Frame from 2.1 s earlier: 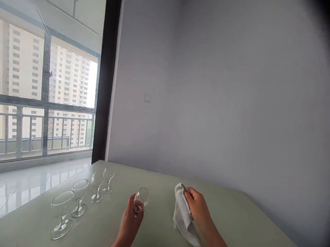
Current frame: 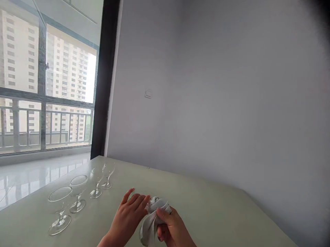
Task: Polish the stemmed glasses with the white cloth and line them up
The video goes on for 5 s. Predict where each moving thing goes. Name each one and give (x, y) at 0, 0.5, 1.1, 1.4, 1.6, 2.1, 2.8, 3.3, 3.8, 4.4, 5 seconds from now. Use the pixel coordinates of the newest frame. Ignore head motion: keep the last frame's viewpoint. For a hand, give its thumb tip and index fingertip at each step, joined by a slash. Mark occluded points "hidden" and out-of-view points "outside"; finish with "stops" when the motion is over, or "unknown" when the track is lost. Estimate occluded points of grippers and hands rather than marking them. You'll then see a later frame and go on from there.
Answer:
white cloth: (153, 220) (159, 217) (164, 217) (165, 217) (167, 217) (188, 204) (163, 200) (158, 214) (140, 216) (150, 223) (140, 218)
small clear stemmed glass: (150, 206) (153, 206) (152, 209) (152, 209) (152, 210) (156, 216) (154, 207) (154, 205) (148, 199) (145, 200) (129, 195)
left hand: (143, 205)/(151, 198) (147, 208)/(153, 200) (150, 213)/(151, 210) (149, 211)/(150, 205) (151, 216)/(150, 213) (150, 216)/(157, 225) (153, 211)/(157, 227) (152, 208)/(155, 219) (140, 200)/(152, 207) (145, 202)/(152, 205) (137, 196)/(138, 203)
right hand: (157, 205)/(154, 210) (159, 207)/(157, 208) (160, 220)/(157, 216) (159, 210)/(158, 212) (160, 220)/(157, 217) (189, 204)/(185, 206) (168, 185)/(165, 195) (162, 197)/(157, 216) (149, 224)/(140, 210) (155, 216)/(151, 217) (143, 232)/(138, 216)

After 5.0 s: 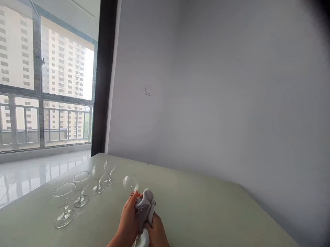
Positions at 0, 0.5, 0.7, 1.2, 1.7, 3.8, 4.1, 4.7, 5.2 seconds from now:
white cloth: (145, 210) (135, 225) (141, 224) (164, 227) (164, 227) hidden (170, 200) (160, 201) (157, 204)
small clear stemmed glass: (133, 189) (130, 189) (131, 185) (146, 196) (200, 184) (210, 187) stops
small clear stemmed glass: (109, 172) (109, 172) (109, 172) (109, 172) (109, 172) (138, 176) (154, 191) (152, 200) (151, 204)
left hand: (139, 191)/(140, 198) (139, 190)/(138, 194) (138, 187)/(138, 190) (151, 201)/(151, 203) (155, 212)/(155, 203) (139, 179)/(138, 182) (146, 192)/(147, 196) (142, 201)/(148, 202) (142, 203)/(147, 203)
right hand: (146, 224)/(140, 209) (144, 219)/(140, 216) (150, 231)/(147, 223) (148, 211)/(146, 213) (192, 186)/(193, 190) unknown

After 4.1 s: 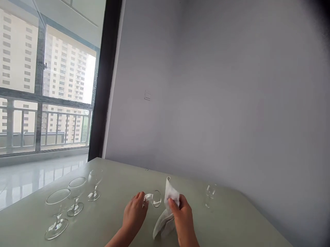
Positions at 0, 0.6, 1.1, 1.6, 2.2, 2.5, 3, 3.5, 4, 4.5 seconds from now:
white cloth: (168, 209) (158, 209) (155, 213) (153, 212) (156, 211) (156, 219) (164, 207) (180, 201) (167, 211) (160, 224)
small clear stemmed glass: (152, 199) (151, 209) (149, 212) (150, 211) (151, 209) (152, 199) (152, 210) (147, 200) (148, 197) (149, 201)
left hand: (145, 200)/(145, 204) (140, 210)/(146, 211) (140, 212)/(145, 212) (142, 211)/(147, 211) (137, 211)/(147, 206) (143, 201)/(153, 194) (140, 220)/(148, 215) (148, 208)/(148, 203) (151, 200)/(151, 197) (152, 206)/(153, 200)
right hand: (171, 200)/(171, 203) (150, 232)/(144, 217) (150, 235)/(143, 223) (148, 228)/(147, 223) (152, 231)/(147, 223) (157, 207)/(156, 207) (159, 226)/(146, 223) (184, 202)/(179, 200) (168, 202)/(168, 197) (164, 213)/(164, 199)

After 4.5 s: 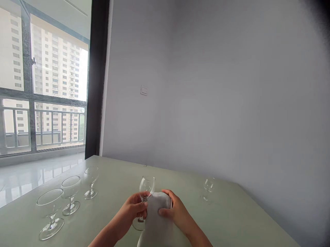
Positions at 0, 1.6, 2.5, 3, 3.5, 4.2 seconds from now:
white cloth: (156, 220) (163, 212) (156, 216) (141, 231) (153, 237) (153, 237)
small clear stemmed glass: (144, 197) (158, 205) (139, 195) (128, 190) (163, 195) (223, 193)
left hand: (148, 201)/(150, 196) (156, 205)/(161, 220) (144, 193)/(154, 197) (140, 191)/(144, 191) (156, 214)/(157, 198) (160, 239)/(165, 239)
right hand: (161, 208)/(162, 194) (167, 197)/(159, 212) (155, 208)/(153, 206) outside/(140, 230) (162, 205)/(159, 205) (217, 197)/(220, 204)

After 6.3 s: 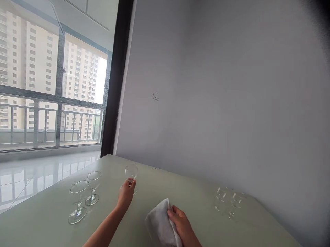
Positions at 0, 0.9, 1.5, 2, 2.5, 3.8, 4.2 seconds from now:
white cloth: (162, 224) (169, 211) (168, 221) (168, 212) (166, 230) (169, 215) (166, 226)
small clear stemmed glass: (131, 179) (159, 204) (163, 213) (159, 206) (161, 214) (164, 206) (161, 216)
left hand: (135, 180)/(135, 183) (155, 204)/(154, 209) (151, 210)/(156, 213) (154, 207)/(152, 210) (150, 207)/(153, 211) (153, 204)/(160, 202) (148, 216)/(157, 214)
right hand: (169, 208)/(170, 216) (169, 224)/(164, 204) (165, 234)/(157, 217) (171, 222)/(168, 211) (169, 228)/(166, 226) (167, 227)/(168, 223) (173, 238)/(168, 228)

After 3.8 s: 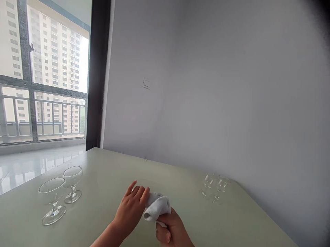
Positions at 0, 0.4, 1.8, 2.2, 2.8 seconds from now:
white cloth: (157, 207) (153, 218) (156, 200) (156, 200) hidden
small clear stemmed glass: (151, 200) (147, 211) (148, 200) (153, 203) (162, 208)
left hand: (141, 197)/(148, 194) (135, 209)/(145, 206) (154, 209)/(152, 203) unknown
right hand: (155, 219)/(156, 215) (160, 229)/(156, 219) (162, 211)/(156, 193) (159, 213)/(155, 196) unknown

